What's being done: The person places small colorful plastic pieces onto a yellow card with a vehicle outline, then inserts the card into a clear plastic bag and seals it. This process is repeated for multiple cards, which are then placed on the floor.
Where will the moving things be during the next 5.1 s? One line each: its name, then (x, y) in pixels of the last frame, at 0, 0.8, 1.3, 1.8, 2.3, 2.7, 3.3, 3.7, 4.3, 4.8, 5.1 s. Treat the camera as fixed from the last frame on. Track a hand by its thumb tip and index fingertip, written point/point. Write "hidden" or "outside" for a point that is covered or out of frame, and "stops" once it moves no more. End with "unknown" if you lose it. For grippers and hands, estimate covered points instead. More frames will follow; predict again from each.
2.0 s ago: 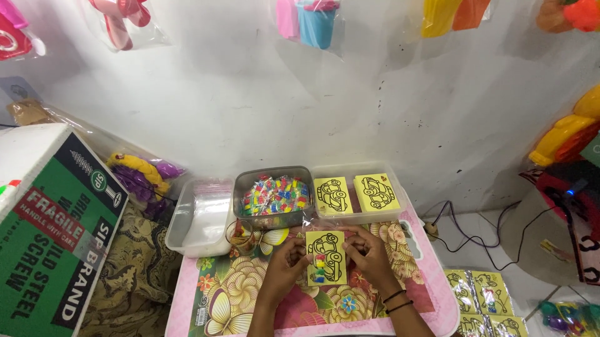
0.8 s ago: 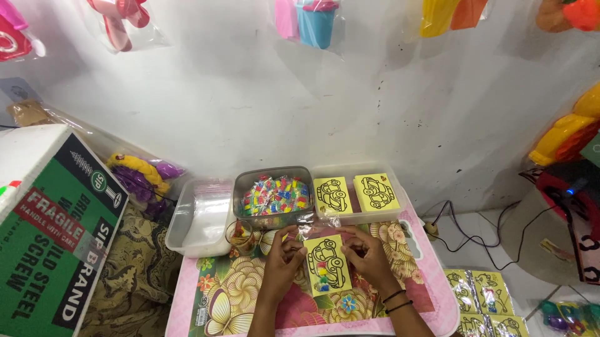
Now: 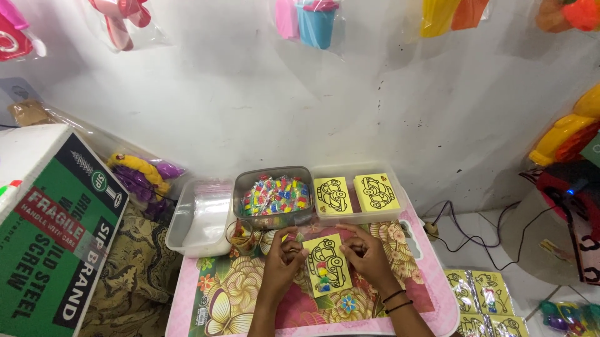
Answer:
left hand: (307, 254)/(297, 229) (309, 255)/(298, 229) (302, 248)/(301, 234) (303, 248)/(305, 240) (302, 247)/(303, 249) (301, 245)/(305, 246) (303, 249)/(302, 236) (315, 260)/(313, 244) (321, 256)/(314, 234) stops
right hand: (342, 252)/(337, 226) (343, 253)/(337, 228) (342, 252)/(336, 228) (341, 251)/(337, 235) (340, 251)/(340, 245) (341, 247)/(340, 244) (341, 245)/(340, 241) (341, 246)/(340, 244) (326, 255)/(322, 233) stops

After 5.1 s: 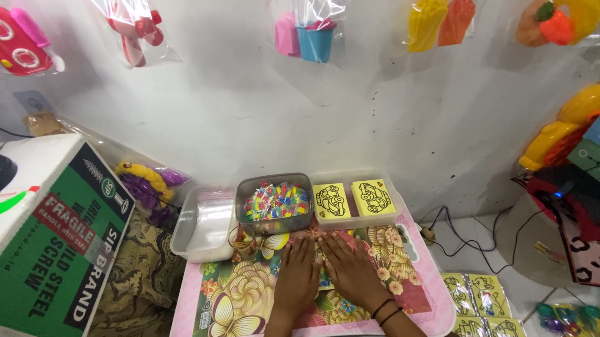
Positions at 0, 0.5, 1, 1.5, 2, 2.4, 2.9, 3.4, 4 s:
bagged yellow car card with colorful pieces: (324, 268) (324, 268) (324, 268) (327, 263) (339, 256) (338, 267) (343, 264) (338, 260) (349, 254)
left hand: (319, 261)/(312, 239) (320, 264)/(315, 244) (317, 261)/(308, 240) (319, 257)/(311, 233) (325, 268)/(330, 258) (322, 262)/(327, 271) (321, 260)/(321, 261) stops
right hand: (325, 264)/(321, 239) (326, 264)/(323, 242) (330, 263)/(330, 235) (336, 273)/(349, 223) (346, 270)/(343, 253) (347, 273)/(342, 261) (352, 259)/(345, 259) (356, 252)/(352, 258) (366, 249)/(362, 252)

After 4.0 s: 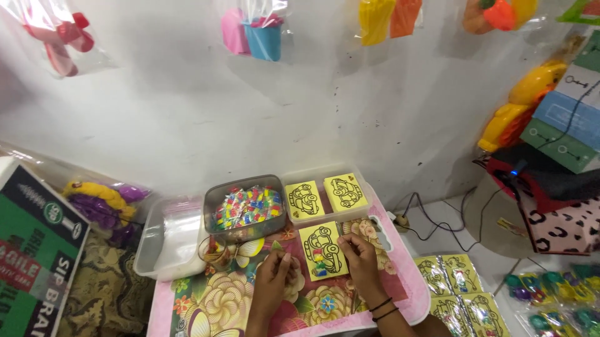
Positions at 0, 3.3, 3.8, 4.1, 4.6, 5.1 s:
bagged yellow car card with colorful pieces: (323, 251) (429, 261) (431, 260) (432, 262) (446, 316) (446, 316)
right hand: (340, 243)/(336, 247) (428, 276)/(428, 258) (429, 275)/(429, 257) (436, 252)/(446, 238) (346, 297)/(339, 282) (311, 274)/(313, 270)

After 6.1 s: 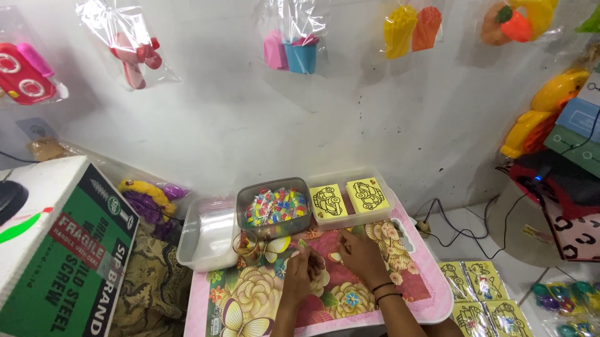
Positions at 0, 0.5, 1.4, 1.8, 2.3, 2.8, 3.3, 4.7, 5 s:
empty clear plastic bag: hidden hidden hidden (216, 238) (215, 239) (262, 234) (331, 251) (324, 251) (324, 250)
left hand: (302, 247)/(322, 265) (304, 248)/(323, 267) (225, 230)/(224, 228) (219, 256)/(215, 237) (212, 249)/(219, 246) (261, 234)/(265, 224) (329, 282)/(335, 270) (305, 254)/(307, 258) (304, 252)/(296, 272)
right hand: (341, 246)/(341, 244) (341, 243)/(339, 241) (338, 245)/(337, 244) (338, 247)/(339, 247) (339, 247)/(340, 247) (338, 243)/(338, 244) (352, 237)/(339, 245) (346, 237)/(343, 240) (344, 238)/(342, 240)

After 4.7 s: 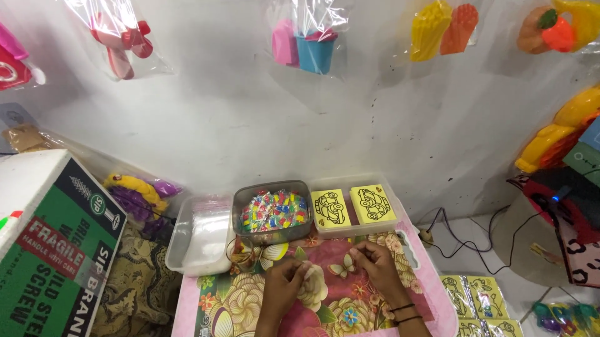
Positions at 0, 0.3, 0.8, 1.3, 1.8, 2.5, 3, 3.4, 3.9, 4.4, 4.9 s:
empty clear plastic bag: (328, 266) (328, 265) (328, 266) (326, 270) (327, 269) (327, 266) (327, 265) (327, 265) (327, 265) (326, 261) (321, 252)
left hand: (307, 267)/(309, 272) (306, 265)/(295, 285) (307, 268)/(309, 274) (301, 268)/(311, 275) (295, 267)/(311, 276) (305, 270)/(305, 279) (304, 267)/(306, 276) (303, 265)/(304, 278) (304, 264)/(304, 278) (299, 263)/(304, 271) (289, 258)/(296, 268)
right hand: (353, 254)/(349, 256) (351, 254)/(348, 256) (356, 256)/(349, 258) (347, 265)/(337, 262) (359, 252)/(344, 256) (355, 253)/(341, 258) (354, 255)/(340, 251) (355, 259)/(345, 277) (356, 258)/(345, 274) (369, 246)/(368, 217) (373, 242)/(376, 227)

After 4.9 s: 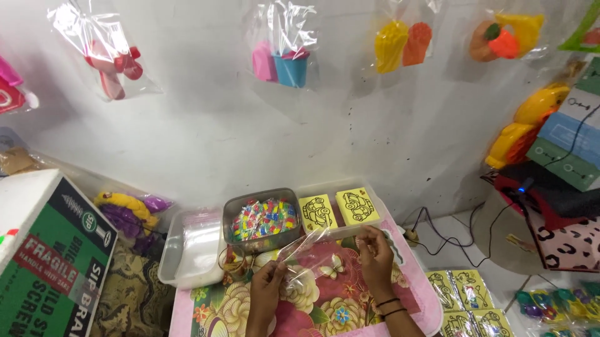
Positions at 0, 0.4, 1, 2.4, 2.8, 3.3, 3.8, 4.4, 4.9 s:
yellow card with car outline: (317, 213) (317, 213) (319, 213) (347, 242) (353, 234) (349, 231) (346, 235) (342, 240) (338, 241)
right hand: (360, 243)/(362, 229) (355, 213)/(353, 211) (329, 221)/(338, 219) (356, 247)/(368, 222) (370, 241)/(382, 235) (360, 245)/(375, 223) (358, 247)/(368, 226) (356, 250)/(364, 227) (349, 248)/(359, 226)

